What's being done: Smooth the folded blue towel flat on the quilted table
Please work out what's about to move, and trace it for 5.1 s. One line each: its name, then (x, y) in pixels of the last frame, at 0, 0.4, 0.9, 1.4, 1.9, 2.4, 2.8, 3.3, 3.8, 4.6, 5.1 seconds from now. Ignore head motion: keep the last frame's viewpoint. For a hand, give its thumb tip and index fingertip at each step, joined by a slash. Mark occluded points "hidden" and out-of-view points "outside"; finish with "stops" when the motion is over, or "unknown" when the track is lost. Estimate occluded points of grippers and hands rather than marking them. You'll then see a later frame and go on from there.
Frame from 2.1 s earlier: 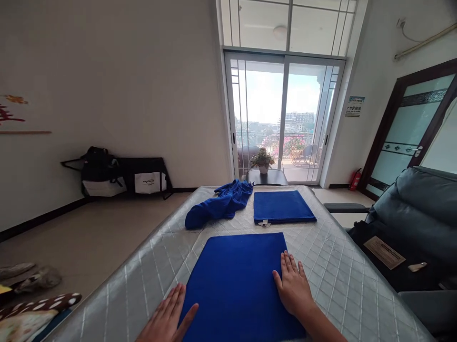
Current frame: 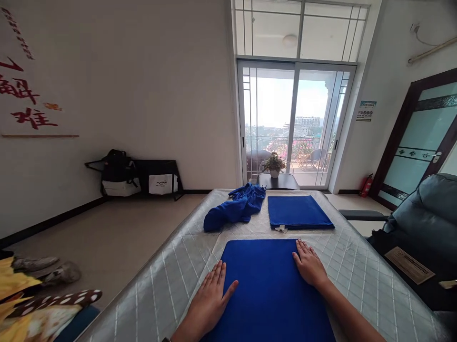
left hand: (237, 286)/(227, 265) (251, 287)/(245, 267) (305, 257)/(301, 245) (256, 250)/(250, 239) (247, 249)/(239, 239) (246, 249)/(239, 239) (301, 257)/(297, 247) (285, 256)/(280, 243) (243, 261)/(236, 247) (242, 262)/(233, 248) (241, 261)/(232, 248)
right hand: (296, 256)/(298, 243) (296, 255)/(298, 242) (300, 258)/(298, 243) (296, 255)/(298, 242) (295, 254)/(298, 242) (296, 254)/(299, 241) (299, 257)/(298, 243) (297, 254)/(298, 241) (297, 255)/(298, 242) (296, 255)/(299, 243) (297, 267)/(301, 252)

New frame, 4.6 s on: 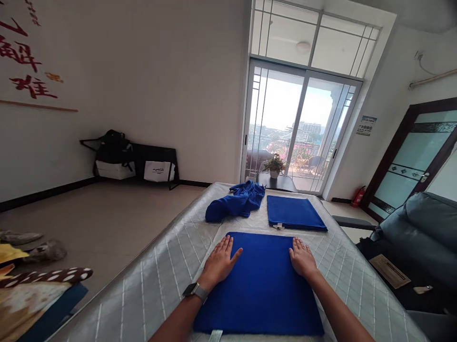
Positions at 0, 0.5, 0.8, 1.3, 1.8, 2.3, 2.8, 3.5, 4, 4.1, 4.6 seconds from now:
left hand: (241, 251)/(232, 239) (240, 250)/(231, 238) (270, 263)/(263, 246) (283, 261)/(276, 246) (241, 263)/(234, 246) (240, 264)/(233, 247) (240, 264)/(233, 246) (293, 288)/(293, 263) (232, 284)/(231, 260) stops
right hand: (291, 251)/(294, 240) (290, 261)/(295, 249) (290, 261)/(295, 248) (291, 261)/(295, 249) (290, 261)/(294, 249) (292, 263)/(295, 250) (292, 274)/(296, 260) (295, 276)/(295, 260) (293, 274)/(296, 259) (293, 274)/(296, 259) (294, 292)/(299, 274)

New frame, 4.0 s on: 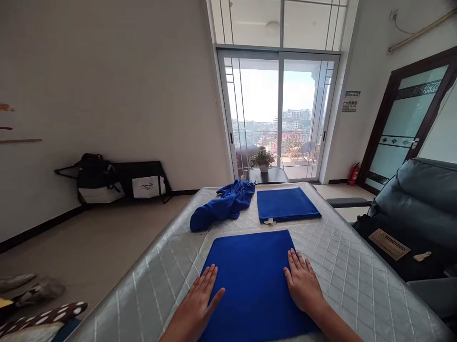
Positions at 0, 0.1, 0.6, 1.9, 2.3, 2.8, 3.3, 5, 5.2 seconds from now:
left hand: (221, 293)/(218, 268) (221, 294)/(218, 268) (224, 294)/(218, 268) (224, 317)/(220, 283) (222, 318)/(216, 285) (224, 316)/(221, 283) (307, 318)/(314, 288) (213, 334)/(205, 298) (212, 322)/(208, 292)
right hand: (286, 270)/(289, 253) (285, 269)/(289, 253) (286, 290)/(292, 268) (288, 292)/(294, 270) (287, 294)/(294, 271) (286, 305)/(295, 279) (297, 312)/(291, 284) (283, 267)/(291, 250) (284, 266)/(290, 250)

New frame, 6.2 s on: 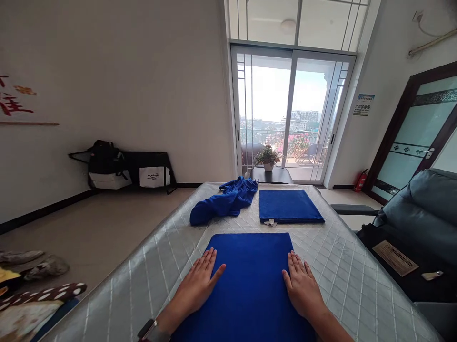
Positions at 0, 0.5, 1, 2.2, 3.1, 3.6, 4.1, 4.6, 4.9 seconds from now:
left hand: (222, 271)/(217, 252) (223, 269)/(213, 251) (223, 270)/(215, 251) (273, 246)/(266, 234) (228, 245)/(219, 233) (241, 238)/(228, 229) (291, 243)/(284, 235) (248, 246)/(241, 234) (230, 246)/(222, 235)
right hand: (284, 271)/(289, 255) (285, 262)/(288, 249) (281, 246)/(285, 234) (283, 246)/(285, 234) (282, 246)/(285, 234) (283, 245)/(286, 233) (286, 250)/(284, 235) (282, 246)/(286, 233) (282, 246)/(286, 234)

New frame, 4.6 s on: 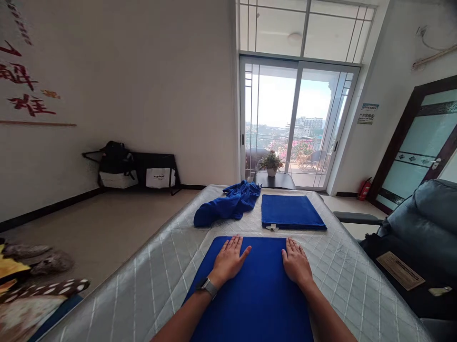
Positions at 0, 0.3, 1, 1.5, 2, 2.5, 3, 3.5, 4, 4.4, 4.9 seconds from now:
left hand: (250, 250)/(243, 238) (232, 249)/(224, 237) (232, 249)/(225, 237) (233, 250)/(225, 238) (282, 269)/(281, 250) (265, 258)/(263, 244) (234, 256)/(227, 242) (234, 256)/(228, 241) (265, 258)/(261, 242) (288, 253)/(284, 243) (234, 251)/(229, 239)
right hand: (284, 251)/(287, 239) (283, 252)/(287, 239) (283, 252)/(288, 240) (281, 265)/(286, 250) (283, 266)/(286, 250) (281, 264)/(287, 249) (280, 264)/(286, 250) (280, 251)/(286, 240) (281, 252)/(287, 240) (286, 255)/(286, 241) unknown

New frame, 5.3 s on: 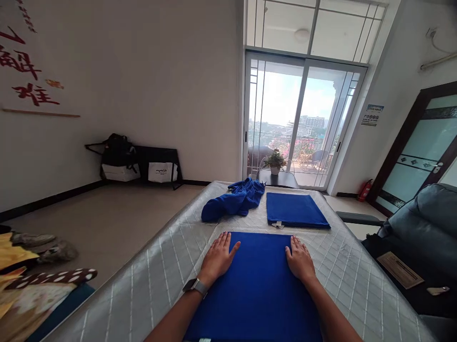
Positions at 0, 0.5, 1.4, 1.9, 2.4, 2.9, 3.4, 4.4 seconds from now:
left hand: (239, 246)/(230, 234) (239, 245)/(230, 234) (285, 273)/(283, 254) (244, 266)/(238, 248) (234, 266)/(227, 248) (234, 266)/(226, 248) (229, 265)/(222, 248) (242, 275)/(236, 254)
right hand: (287, 248)/(292, 237) (288, 251)/(291, 238) (290, 266)/(292, 251) (290, 264)/(294, 250) (289, 265)/(293, 250) (289, 274)/(295, 258) (289, 277)/(295, 261) (290, 278)/(294, 261)

